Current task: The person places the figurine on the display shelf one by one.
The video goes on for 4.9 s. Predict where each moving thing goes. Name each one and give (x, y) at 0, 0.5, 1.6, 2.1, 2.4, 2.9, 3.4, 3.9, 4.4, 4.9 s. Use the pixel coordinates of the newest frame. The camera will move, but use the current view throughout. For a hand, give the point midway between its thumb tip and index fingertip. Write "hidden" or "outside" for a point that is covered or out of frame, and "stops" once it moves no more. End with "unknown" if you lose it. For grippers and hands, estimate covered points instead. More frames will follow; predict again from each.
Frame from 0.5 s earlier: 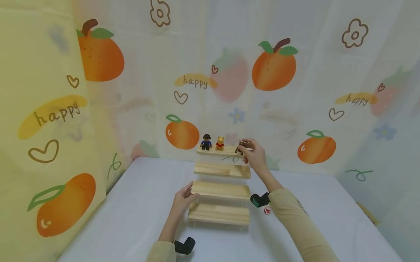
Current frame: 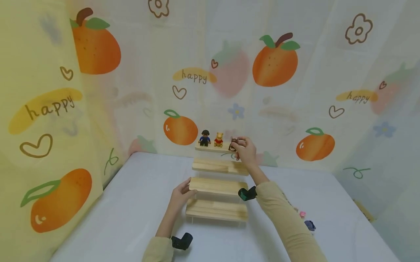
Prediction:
right hand: (230, 140) (228, 139) (302, 189) (309, 210) (305, 216) (308, 221) (306, 220) (303, 220) (301, 222) (298, 223)

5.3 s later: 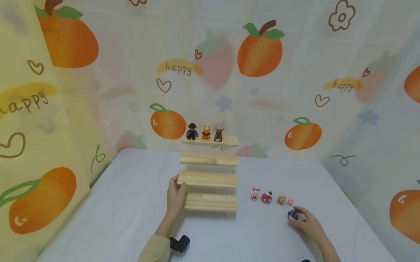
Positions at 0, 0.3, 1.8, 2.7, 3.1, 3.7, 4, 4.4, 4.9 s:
blue shark figurine: (293, 215) (293, 216) (276, 194) (254, 164) (244, 152) (237, 138) stops
right hand: (287, 212) (288, 214) (271, 194) (249, 164) (240, 151) (235, 138) (233, 137) (239, 134) (247, 160)

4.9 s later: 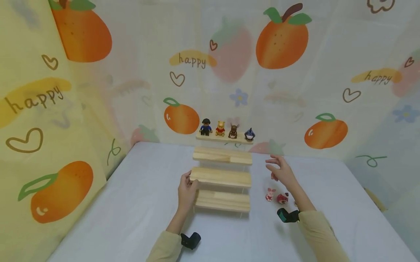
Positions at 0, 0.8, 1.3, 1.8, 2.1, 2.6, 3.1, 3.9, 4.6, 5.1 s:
pink Piglet figurine: (270, 194) (270, 195) (269, 194) (269, 193) (269, 189) (264, 179) (258, 172) (226, 154) (207, 151) (203, 150)
right hand: (263, 159) (266, 189) (264, 191) (264, 189) (264, 184) (259, 175) (254, 166) (220, 149) (201, 145) (201, 144)

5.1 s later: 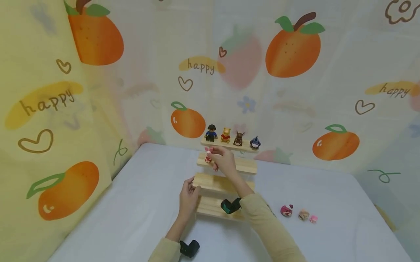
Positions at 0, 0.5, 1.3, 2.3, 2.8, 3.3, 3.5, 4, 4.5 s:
magenta bear figurine: (286, 211) (286, 210) (286, 210) (286, 204) (282, 194) (271, 182) (263, 175) (235, 163) (224, 159)
right hand: (205, 150) (273, 191) (282, 206) (280, 202) (276, 192) (266, 180) (258, 173) (230, 159) (221, 154)

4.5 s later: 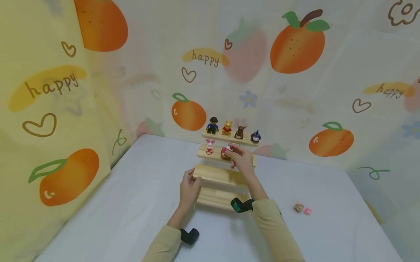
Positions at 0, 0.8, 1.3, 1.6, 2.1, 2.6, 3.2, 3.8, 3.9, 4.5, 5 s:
small tan figurine: (299, 208) (299, 208) (299, 208) (299, 208) (299, 208) (299, 208) (296, 207) (284, 191) (282, 184) (260, 170) (244, 159)
right hand: (223, 147) (225, 149) (244, 159) (270, 169) (295, 194) (295, 203) (292, 203) (280, 186) (278, 181) (260, 167) (242, 157)

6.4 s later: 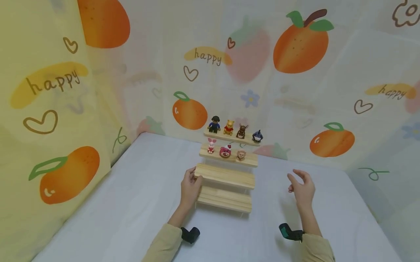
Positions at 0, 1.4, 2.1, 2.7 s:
tiny pink figurine: hidden (308, 211) (299, 204) (273, 168)
right hand: (286, 172) (304, 209) (292, 199) (273, 167)

